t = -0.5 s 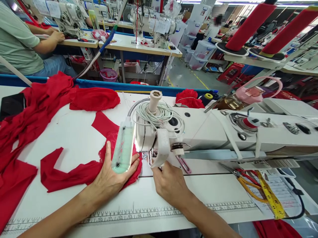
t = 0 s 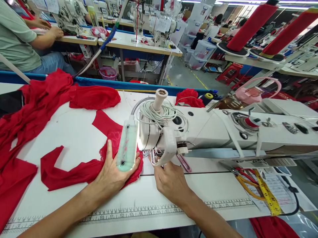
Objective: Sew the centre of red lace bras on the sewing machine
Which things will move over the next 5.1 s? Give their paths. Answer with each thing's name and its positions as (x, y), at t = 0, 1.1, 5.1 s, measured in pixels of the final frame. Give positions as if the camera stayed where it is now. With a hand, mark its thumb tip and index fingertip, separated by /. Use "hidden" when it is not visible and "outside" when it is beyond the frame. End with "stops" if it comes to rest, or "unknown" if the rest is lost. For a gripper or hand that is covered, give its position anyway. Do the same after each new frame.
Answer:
left hand: (126, 166)/(141, 161) (125, 167)/(140, 158) (134, 167)/(141, 157)
right hand: (159, 167)/(150, 159) (159, 167)/(151, 156) (151, 165)/(144, 167)

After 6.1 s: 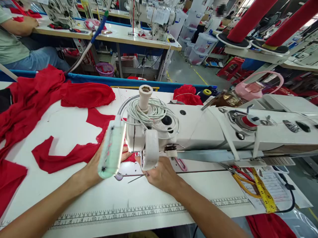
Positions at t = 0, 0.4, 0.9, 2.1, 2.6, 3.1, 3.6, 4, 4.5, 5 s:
red lace bra: (97, 141) (87, 152) (71, 195) outside (130, 190) (129, 193) (129, 189) stops
awl with reddish handle: (140, 177) (143, 187) outside outside (147, 196) hidden hidden hidden (140, 188) (148, 189)
left hand: (121, 160)/(129, 155) (109, 167)/(117, 162) (71, 196)/(70, 210) unknown
right hand: (147, 166)/(138, 165) (142, 174)/(136, 173) outside outside (150, 192)/(141, 185) (133, 203)/(131, 183) (135, 201)/(133, 177) (135, 201)/(133, 177) (136, 203)/(132, 176) (139, 199)/(133, 177)

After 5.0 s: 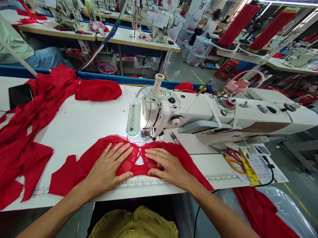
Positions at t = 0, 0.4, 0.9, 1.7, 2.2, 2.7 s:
red lace bra: (139, 163) (139, 163) (139, 164) (138, 165) (131, 164) (131, 163)
awl with reddish handle: (155, 164) (156, 164) (156, 164) (158, 168) (143, 163) (140, 160)
left hand: (132, 172)/(133, 148) (131, 172)/(133, 149) (131, 172)/(133, 149) (126, 177)/(133, 164) (126, 192)/(130, 178) (132, 188)/(135, 175)
right hand: (148, 172)/(142, 155) (148, 172)/(143, 154) (148, 173)/(143, 154) (148, 165)/(140, 160) (135, 164)/(134, 160) (134, 162)/(135, 160)

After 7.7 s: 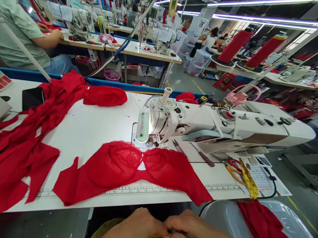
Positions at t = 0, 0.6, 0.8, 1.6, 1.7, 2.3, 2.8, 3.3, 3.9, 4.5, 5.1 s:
yellow tape measure: (249, 181) (153, 212) (151, 195) (150, 173) (149, 173) (146, 172) (146, 171) (148, 171) stops
left hand: outside (138, 187)/(141, 173) (138, 186)/(140, 173) (138, 183)/(140, 174) (138, 183)/(140, 174) (136, 183)/(139, 175) (136, 184)/(141, 174) stops
right hand: outside (163, 200)/(162, 211) (159, 189)/(162, 202) (153, 172)/(155, 178) (153, 172)/(152, 179) (153, 172)/(146, 172) (152, 171)/(146, 173) (155, 171)/(150, 169) (156, 171)/(151, 174) (157, 171)/(153, 175) (157, 171)/(154, 175)

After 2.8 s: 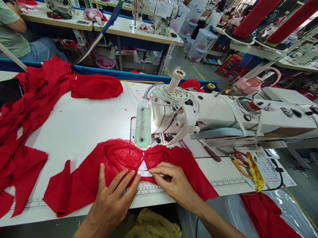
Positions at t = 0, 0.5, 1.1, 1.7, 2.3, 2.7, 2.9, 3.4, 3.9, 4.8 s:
right hand: (154, 172)/(147, 175) (157, 172)/(151, 170) (158, 171)/(153, 175) (159, 171)/(155, 176) stops

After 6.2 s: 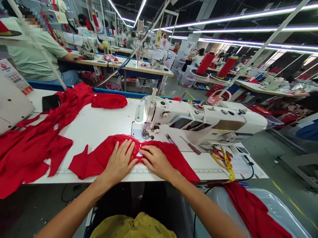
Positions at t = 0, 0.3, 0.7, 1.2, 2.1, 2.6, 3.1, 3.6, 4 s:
left hand: (137, 156)/(135, 143) (136, 159)/(131, 143) (136, 160)/(132, 142) (137, 160)/(132, 142) (137, 161)/(132, 141) (138, 162)/(133, 141) (135, 163)/(133, 142) (133, 167)/(139, 160) (129, 170)/(137, 161)

